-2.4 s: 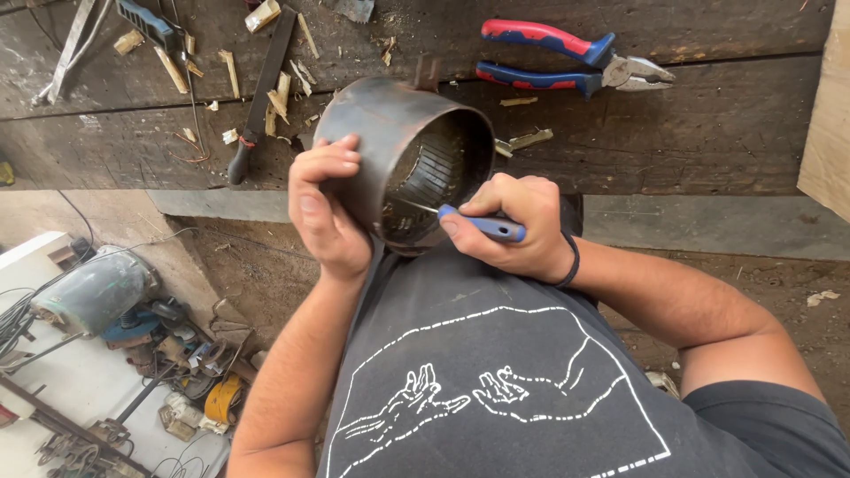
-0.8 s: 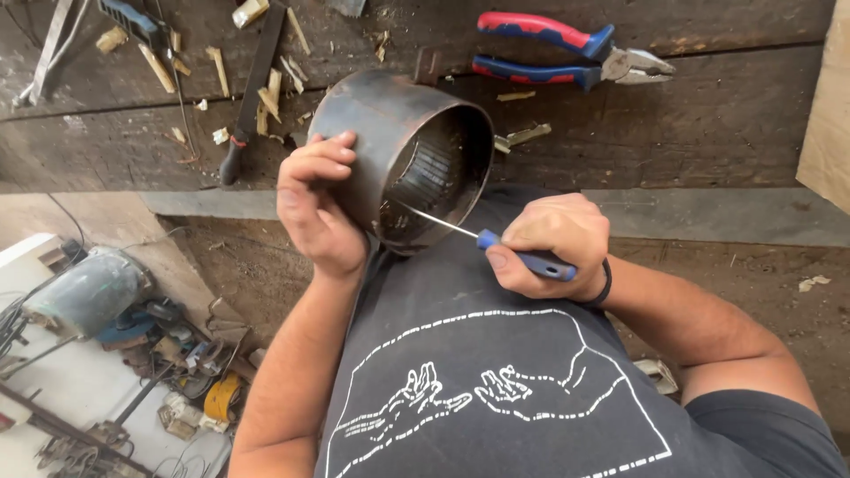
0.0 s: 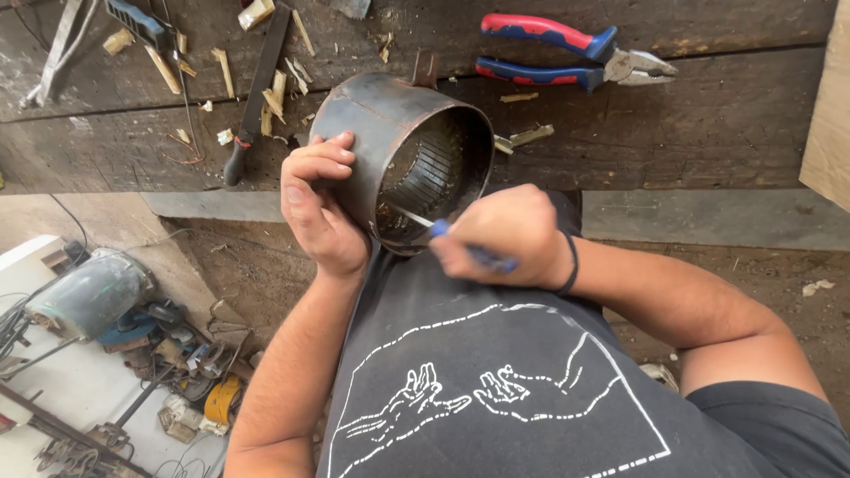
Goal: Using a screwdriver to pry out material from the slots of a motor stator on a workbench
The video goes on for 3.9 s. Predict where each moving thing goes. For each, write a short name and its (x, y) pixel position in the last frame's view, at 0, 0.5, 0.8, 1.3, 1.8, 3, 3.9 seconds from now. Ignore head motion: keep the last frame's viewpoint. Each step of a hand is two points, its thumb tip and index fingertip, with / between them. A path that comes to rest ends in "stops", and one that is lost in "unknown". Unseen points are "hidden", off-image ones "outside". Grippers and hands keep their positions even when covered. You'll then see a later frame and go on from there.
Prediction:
cylindrical metal motor stator: (402, 159) (396, 163) (385, 166) (352, 165) (318, 156) (302, 155) (303, 154)
blue-handled screwdriver: (445, 231) (431, 230) (461, 258) (364, 240) (274, 234) (290, 248) (260, 238)
left hand: (279, 188)/(344, 181) (260, 171)/(328, 177) (250, 152)/(307, 165) (216, 143)/(265, 156) (241, 138)/(255, 136) (288, 204)/(287, 185) (288, 200)/(290, 186)
right hand: (441, 241)/(452, 248) (422, 242)/(439, 246) (466, 278)/(476, 274) (357, 269)/(380, 243) (278, 239)/(286, 256) (288, 265)/(290, 264) (250, 265)/(267, 260)

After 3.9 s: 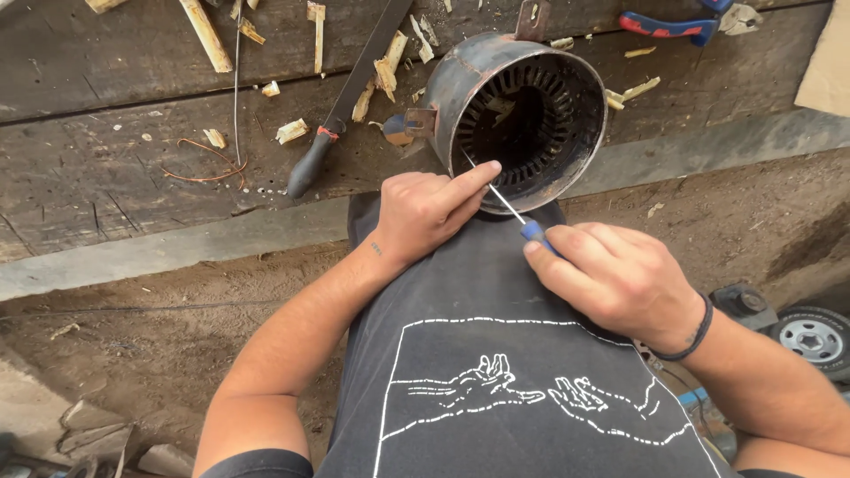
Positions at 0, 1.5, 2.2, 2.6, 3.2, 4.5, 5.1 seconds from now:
cylindrical metal motor stator: (515, 123) (499, 128) (506, 124) (505, 124) (512, 132) (596, 131) (637, 130)
blue-handled screwdriver: (527, 227) (457, 240) (512, 183) (493, 189) (503, 177) (730, 186) (758, 176)
left hand: (478, 187)/(494, 167) (442, 191)/(433, 147) (459, 204)/(467, 200) (457, 209)/(469, 193) (465, 216)/(477, 196) (523, 131)/(509, 158) (585, 133)/(574, 159)
right hand: (539, 259)/(539, 252) (459, 220)/(479, 251) (512, 186)/(517, 181) (491, 187)/(500, 186) (490, 171)/(495, 164) (787, 190)/(746, 179) (789, 181)/(757, 173)

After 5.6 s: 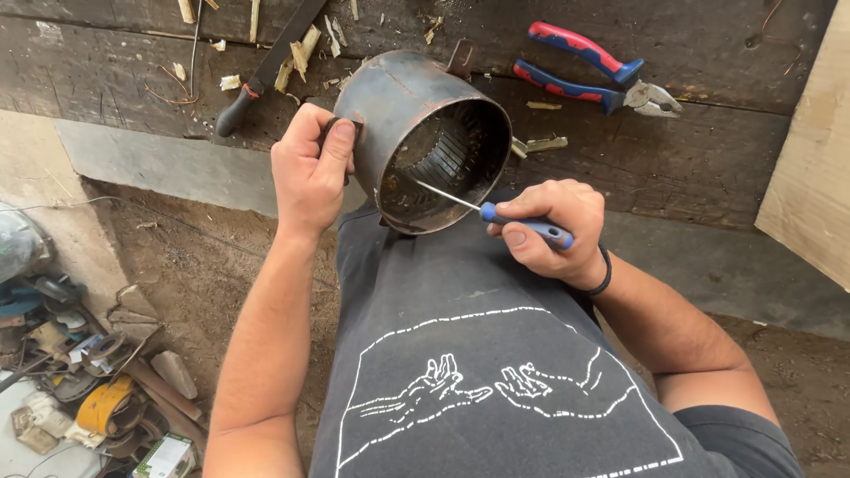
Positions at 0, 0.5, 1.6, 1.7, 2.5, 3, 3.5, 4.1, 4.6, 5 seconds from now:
cylindrical metal motor stator: (422, 141) (424, 139) (412, 137) (411, 136) (414, 134) (424, 129) (379, 122) (330, 101) (325, 104) (318, 98)
blue-handled screwdriver: (490, 212) (495, 205) (439, 199) (448, 202) (452, 214) (508, 232) (445, 206) (296, 178) (281, 168) (275, 145)
left hand: (343, 117)/(348, 143) (347, 119)/(350, 143) (316, 109)/(324, 130) (318, 110)/(325, 130) (326, 103)/(334, 129) (363, 93)/(353, 125) (301, 79)/(308, 96) (305, 167)/(309, 141) (302, 156)/(299, 120) (298, 152)/(292, 109)
right hand: (507, 225)/(501, 211) (519, 210)/(509, 202) (441, 222)/(446, 199) (451, 225)/(455, 202) (458, 251)/(460, 229) (529, 260)/(531, 248) (458, 242)/(469, 220) (292, 204)/(297, 193) (274, 188)/(277, 176) (268, 161)/(279, 151)

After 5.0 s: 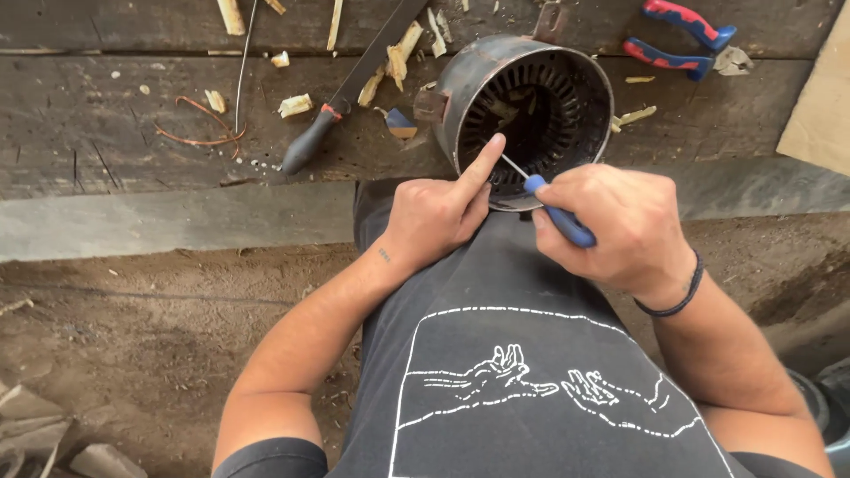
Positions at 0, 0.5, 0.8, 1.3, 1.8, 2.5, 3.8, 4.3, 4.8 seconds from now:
cylindrical metal motor stator: (525, 122) (520, 107) (523, 111) (521, 105) (517, 107) (520, 101) (535, 121) (540, 116) (533, 124)
blue-handled screwdriver: (537, 186) (504, 162) (483, 174) (459, 172) (503, 158) (497, 154) (600, 165) (658, 171) (606, 146)
left hand: (480, 184)/(499, 140) (478, 185)/(479, 137) (468, 200)/(447, 170) (474, 188)/(440, 158) (480, 197)/(438, 153) (482, 197)/(442, 152) (489, 188)/(481, 136) (467, 112)/(446, 58) (573, 69)/(567, 10)
right hand: (532, 206)/(540, 192) (489, 155)/(500, 151) (467, 161)/(479, 154) (459, 161)/(467, 156) (502, 163)/(512, 149) (488, 155)/(498, 142) (609, 187)/(611, 170) (748, 125)/(691, 145) (587, 150)/(581, 153)

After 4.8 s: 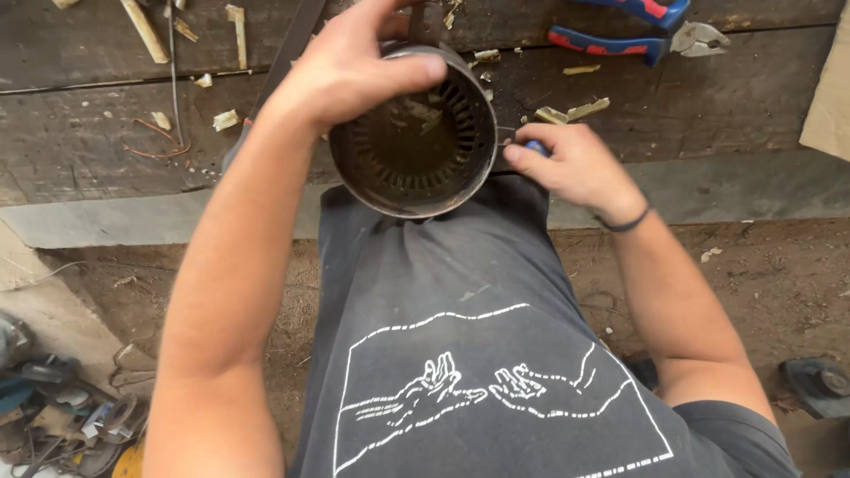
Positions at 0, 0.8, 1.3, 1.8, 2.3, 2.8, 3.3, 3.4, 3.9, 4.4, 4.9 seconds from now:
cylindrical metal motor stator: (413, 130) (380, 153) (344, 154) (325, 154) (352, 143) (355, 142) (351, 141) (351, 140) (354, 138) (352, 143) (337, 151)
blue-handled screwdriver: (534, 147) (511, 264) (419, 261) (554, 148) (520, 195) (516, 184) (516, 177) (514, 178) (510, 185) (508, 165) (508, 172)
left hand: (437, 73)/(438, 10) (334, 128)/(353, 41) (243, 142)/(292, 72) (284, 179)/(288, 87) (337, 173)/(329, 76) (343, 169)/(333, 75) (352, 172)/(341, 75) (356, 172)/(345, 75) (361, 172)/(349, 76) (353, 178)/(345, 81) (314, 182)/(313, 91)
right hand: (507, 153)/(513, 155) (379, 256)/(392, 272) (291, 280)/(291, 289) (604, 118)/(573, 128) (543, 217)/(534, 193) (540, 203)/(533, 182) (542, 191)/(529, 172) (540, 192)/(526, 172) (540, 204)/(517, 187) (537, 183)/(517, 168) (535, 183)/(523, 164)

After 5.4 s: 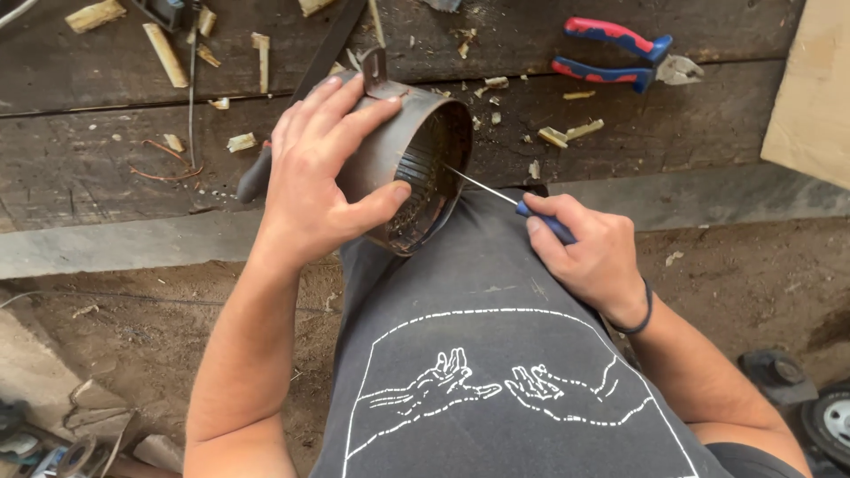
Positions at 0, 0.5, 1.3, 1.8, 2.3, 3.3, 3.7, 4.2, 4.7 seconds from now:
cylindrical metal motor stator: (398, 162) (411, 160) (409, 164) (408, 164) (409, 163) (411, 168) (403, 166) (413, 160) (424, 161)
blue-handled screwdriver: (518, 204) (531, 204) (521, 200) (520, 202) (522, 200) (456, 174) (491, 187) (526, 187) (523, 198)
left hand: (402, 193)/(394, 104) (411, 182)/(404, 95) (410, 185)/(403, 99) (409, 185)/(402, 99) (407, 186)/(401, 99) (430, 196)/(424, 113) (413, 194)/(408, 110) (414, 186)/(408, 102) (424, 188)/(420, 105)
right hand: (535, 220)/(529, 202) (552, 226)/(547, 206) (546, 222)/(533, 208) (544, 224)/(534, 211) (544, 222)/(534, 209) (467, 192)/(455, 165) (515, 215)/(500, 187) (563, 220)/(538, 190) (550, 221)/(539, 195)

